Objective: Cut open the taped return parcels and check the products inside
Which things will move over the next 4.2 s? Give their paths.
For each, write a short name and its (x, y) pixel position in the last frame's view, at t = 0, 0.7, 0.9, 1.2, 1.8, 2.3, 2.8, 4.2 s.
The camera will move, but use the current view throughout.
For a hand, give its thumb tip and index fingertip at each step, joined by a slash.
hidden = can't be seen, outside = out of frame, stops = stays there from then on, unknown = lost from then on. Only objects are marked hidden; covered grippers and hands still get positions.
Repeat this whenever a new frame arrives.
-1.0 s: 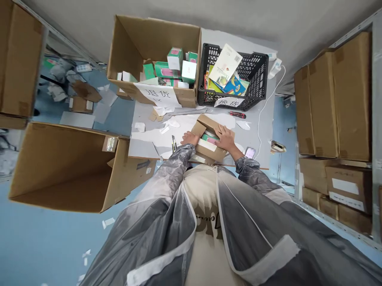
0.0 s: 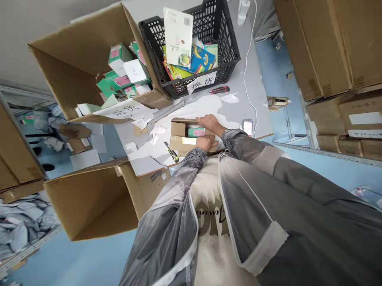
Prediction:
small brown cardboard parcel: (191, 137) (188, 138) (201, 129) (217, 122) (217, 127) (215, 133) (214, 132) hidden
yellow and black utility knife: (171, 152) (171, 152) (168, 150) (169, 149) (186, 150) (193, 141) (197, 147) (190, 141)
left hand: (217, 143)/(211, 142) (210, 146)/(209, 144) (173, 150)/(168, 147) (176, 153)/(168, 151) (188, 153)/(184, 147) (195, 144)/(192, 137) (199, 149)/(197, 142) (192, 144)/(189, 139)
right hand: (199, 125)/(199, 121) (200, 127)/(200, 122) (214, 126)/(219, 120) (224, 132)/(233, 115) (206, 130)/(198, 118) stops

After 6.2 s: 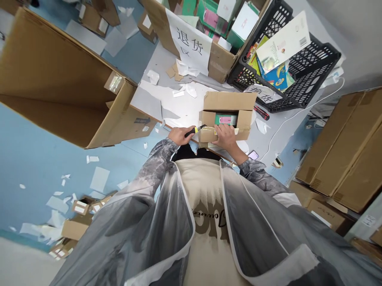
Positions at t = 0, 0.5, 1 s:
small brown cardboard parcel: (226, 118) (219, 114) (218, 120)
right hand: (211, 142)/(213, 127) (212, 132)/(216, 125) (212, 139)/(213, 138)

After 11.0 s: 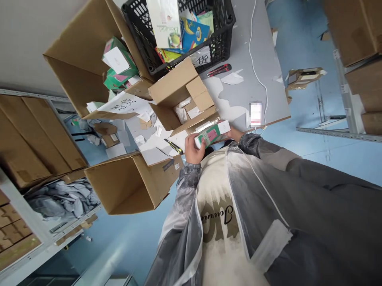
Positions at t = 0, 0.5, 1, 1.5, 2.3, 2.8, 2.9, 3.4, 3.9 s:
green product box: (210, 134) (190, 139) (196, 135) stops
white cylindrical bottle: hidden hidden (216, 134) (221, 145) (229, 143) (229, 125) (224, 130) (209, 141) (199, 136)
left hand: (203, 139)/(199, 135) (179, 141)/(180, 142) (198, 132)/(201, 129) (223, 150)/(232, 149) unknown

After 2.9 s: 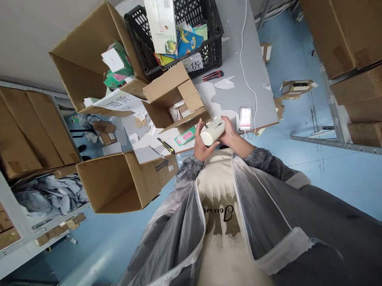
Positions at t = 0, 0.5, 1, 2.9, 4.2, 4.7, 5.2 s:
green product box: (186, 137) (186, 137) (186, 137) (189, 151) (176, 153) (188, 151) (176, 148)
white cylindrical bottle: (213, 132) (198, 142) (189, 137) (156, 157) (145, 138) (156, 138) (155, 140)
left hand: (218, 139)/(205, 125) (182, 131)/(185, 132) (194, 140)/(196, 139) (151, 151)/(165, 147) (142, 138)/(140, 123) (148, 134)/(154, 126) (152, 148)/(158, 130)
right hand: (217, 111)/(213, 118) (201, 139)/(202, 138) (185, 147)/(187, 136) (188, 158)/(191, 140) (171, 155)/(175, 143) (191, 157)/(194, 151) (180, 154)/(188, 141)

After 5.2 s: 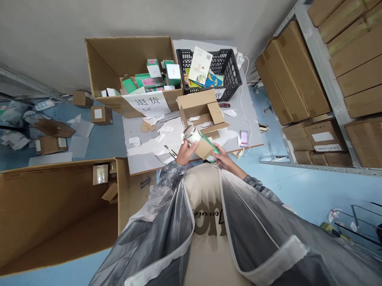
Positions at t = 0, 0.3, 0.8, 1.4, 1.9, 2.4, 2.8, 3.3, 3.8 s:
green product box: (207, 148) (205, 149) (212, 148) (217, 134) (235, 140) (233, 132) (228, 120) (218, 90) (159, 88)
white cylindrical bottle: (193, 137) (190, 139) (199, 145) hidden hidden hidden hidden hidden hidden
left hand: (197, 141)/(192, 131) (182, 144)/(179, 124) (197, 150)/(201, 133) (195, 131)/(203, 130) (222, 141)/(228, 147) (243, 131)/(222, 119) (241, 121)/(226, 110) (222, 98)/(222, 88) (170, 100)/(154, 91)
right hand: (210, 154)/(210, 145) (211, 156)/(208, 143) (216, 152)/(212, 139) (237, 142)/(233, 124) (252, 127)/(250, 123) (239, 127)/(234, 128) (227, 114)/(222, 117) (227, 111)/(221, 112) (224, 132)/(218, 133)

